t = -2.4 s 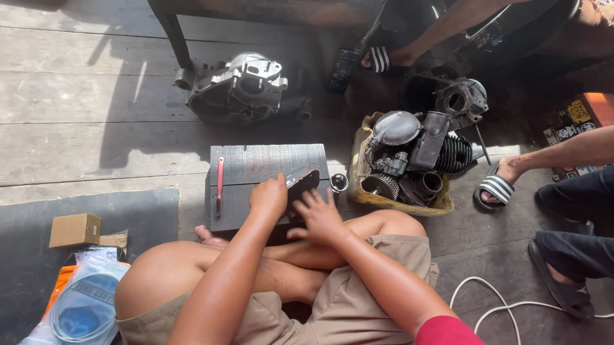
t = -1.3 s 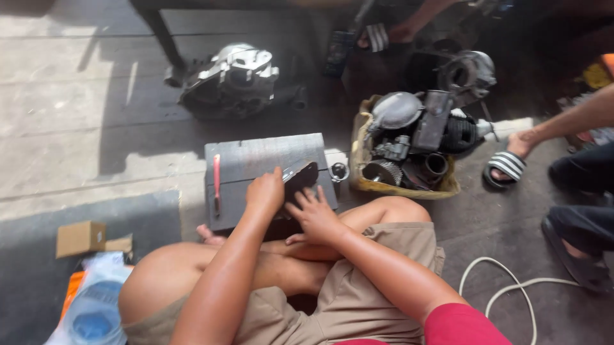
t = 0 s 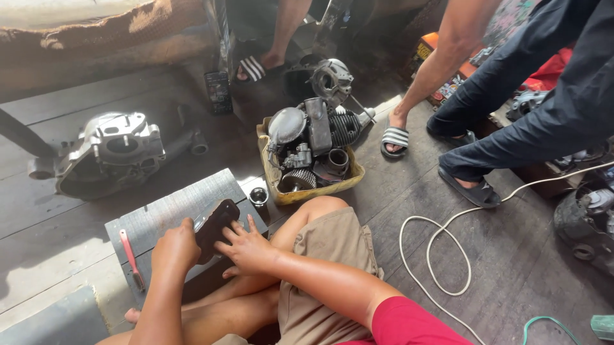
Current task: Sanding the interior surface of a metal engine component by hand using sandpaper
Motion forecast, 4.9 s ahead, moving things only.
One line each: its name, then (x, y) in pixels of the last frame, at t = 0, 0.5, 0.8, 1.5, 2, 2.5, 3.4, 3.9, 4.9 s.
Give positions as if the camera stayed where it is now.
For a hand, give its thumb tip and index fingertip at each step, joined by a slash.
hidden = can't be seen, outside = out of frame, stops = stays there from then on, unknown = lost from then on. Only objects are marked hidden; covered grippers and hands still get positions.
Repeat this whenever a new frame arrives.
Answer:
dark metal engine cover: (213, 228) (211, 232) (211, 232) (208, 231) (209, 232) (206, 235) (217, 226) (217, 230) (243, 222)
small piece of sandpaper: hidden hidden (213, 262) (220, 247) (235, 226) (232, 229) (244, 228) (241, 236) (261, 243)
left hand: (186, 242)/(188, 228) (184, 246)/(186, 234) (185, 246)/(187, 236) (183, 249)/(185, 240) (184, 246)/(185, 237) (181, 251)/(181, 241) (189, 247)/(189, 229) (190, 250)/(190, 230) (218, 245)/(218, 220)
right hand: (227, 276)/(219, 244) (226, 277)/(217, 248) (225, 283)/(214, 253) (223, 276)/(219, 238) (224, 279)/(216, 243) (220, 283)/(213, 244) (240, 276)/(220, 249) (238, 278)/(220, 252) (259, 267)/(250, 240)

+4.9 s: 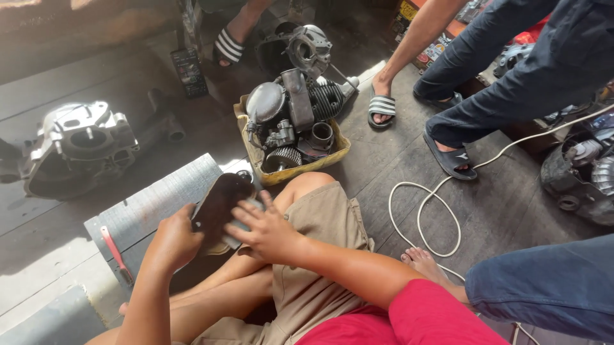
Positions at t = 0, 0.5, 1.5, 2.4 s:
dark metal engine cover: (219, 209) (345, 192) (299, 200) (230, 221)
small piece of sandpaper: (240, 228) (351, 227) (322, 223) (269, 257)
left hand: (194, 235)/(192, 210) (305, 200)/(315, 175) (264, 220)/(269, 199) (241, 194)/(257, 182)
right hand: (242, 252)/(228, 226) (325, 253)/(331, 221) (304, 251)/(301, 221) (266, 244)/(255, 236)

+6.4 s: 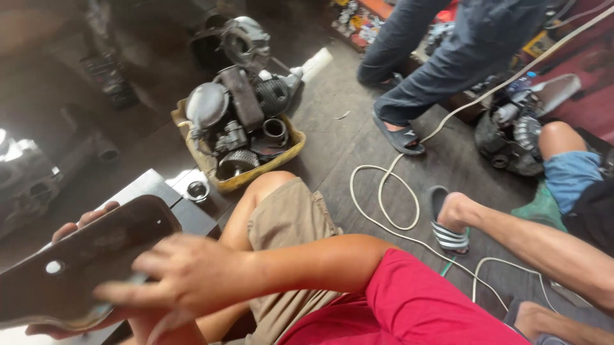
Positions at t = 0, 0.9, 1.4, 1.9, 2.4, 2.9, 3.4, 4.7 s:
dark metal engine cover: hidden hidden (102, 280) (98, 266) (105, 258) (116, 261) (46, 275) (87, 249)
small piece of sandpaper: (115, 297) (118, 329) (138, 295) (129, 293) (145, 286) (167, 289) (106, 273) (128, 285)
right hand: (150, 320)/(121, 278) outside/(119, 308) outside/(153, 276) outside/(127, 279) (167, 317)/(138, 272) (205, 319)/(173, 275) (146, 267)/(112, 271) (154, 277)/(135, 275)

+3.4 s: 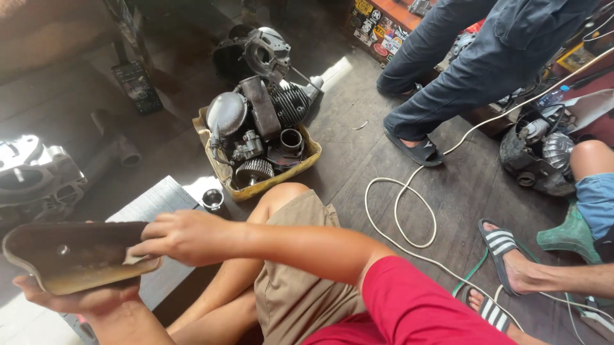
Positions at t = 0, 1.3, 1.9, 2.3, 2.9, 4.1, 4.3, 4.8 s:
dark metal engine cover: (82, 254) (118, 233) (136, 233) (132, 232) (123, 219) (198, 237) (193, 238) (184, 235)
small piece of sandpaper: (134, 257) (153, 270) (153, 248) (145, 254) (164, 249) (219, 273) (210, 278) (198, 250)
left hand: (26, 290)/(44, 237) (91, 265)/(106, 229) (116, 259)/(133, 221) (104, 269)/(121, 221) (97, 256)/(110, 208) (154, 279)/(175, 229) (145, 297)/(166, 239) (175, 289)/(204, 226)
right hand: (170, 254)/(140, 255) (176, 264)/(159, 261) (179, 250)/(153, 243) (175, 259)/(152, 254) (192, 244)/(169, 248) (249, 280)/(220, 263) (233, 282)/(210, 263) (232, 265)/(201, 254)

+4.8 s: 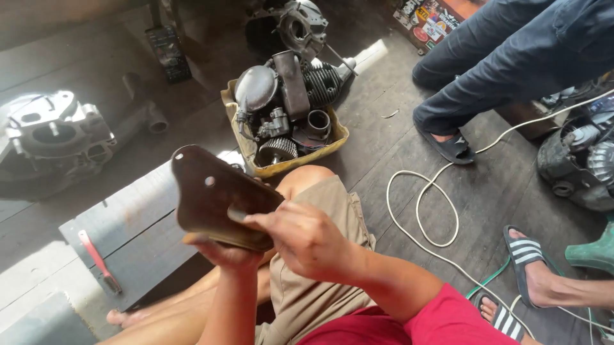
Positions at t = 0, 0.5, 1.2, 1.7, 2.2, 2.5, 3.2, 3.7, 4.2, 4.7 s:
dark metal engine cover: (223, 201) (219, 197) (232, 203) (282, 185) (197, 192) (165, 209) (120, 202) (110, 216) (169, 212) (151, 208)
small piece of sandpaper: (240, 217) (224, 246) (208, 244) (207, 246) (207, 249) (186, 239) (143, 219) (184, 255) (227, 188) (223, 191)
left hand: (212, 251)/(241, 196) (193, 268)/(220, 209) (206, 239)/(237, 198) (241, 224)/(276, 194) (162, 239)/(193, 191) (140, 237)/(153, 198) (101, 247)/(133, 201) (143, 250)/(106, 201) (198, 222)/(150, 200) (159, 204)/(135, 194)
right hand: (270, 235)/(243, 220) (261, 262)/(229, 246) (246, 254)/(216, 246) (288, 237)/(265, 220) (226, 261)/(200, 245) (217, 242)/(175, 242) (186, 228)/(143, 238) (213, 248)/(187, 254) (242, 196)/(232, 194) (226, 196)/(224, 192)

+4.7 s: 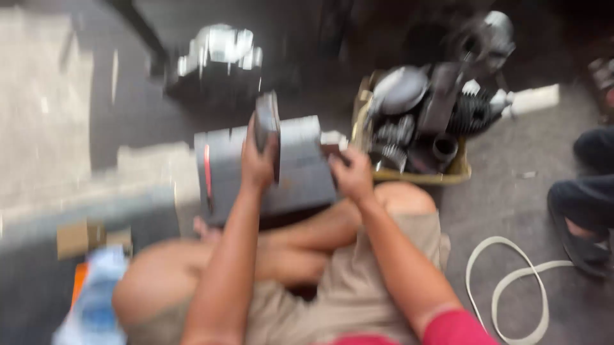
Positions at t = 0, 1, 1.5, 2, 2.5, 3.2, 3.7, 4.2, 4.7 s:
dark metal engine cover: (268, 134) (264, 140) (292, 149) (295, 157) (292, 147) (293, 151) (296, 150) (288, 157) (292, 155)
small piece of sandpaper: (332, 151) hidden hidden hidden hidden (297, 151) hidden hidden hidden
left hand: (277, 134)/(260, 115) (259, 156)/(261, 119) (269, 140)/(273, 133) (272, 151)/(264, 156) (268, 145)/(268, 150) (268, 144)/(268, 151) (271, 148)/(268, 153) (275, 158)/(266, 150) (291, 144)/(279, 142)
right hand: (332, 157)/(332, 153) (282, 169)/(265, 152) (282, 172)/(270, 157) (285, 188)/(274, 177) (274, 180)/(281, 150) (265, 185)/(279, 152) (271, 200)/(279, 158) (286, 200)/(293, 167) (290, 194)/(302, 158)

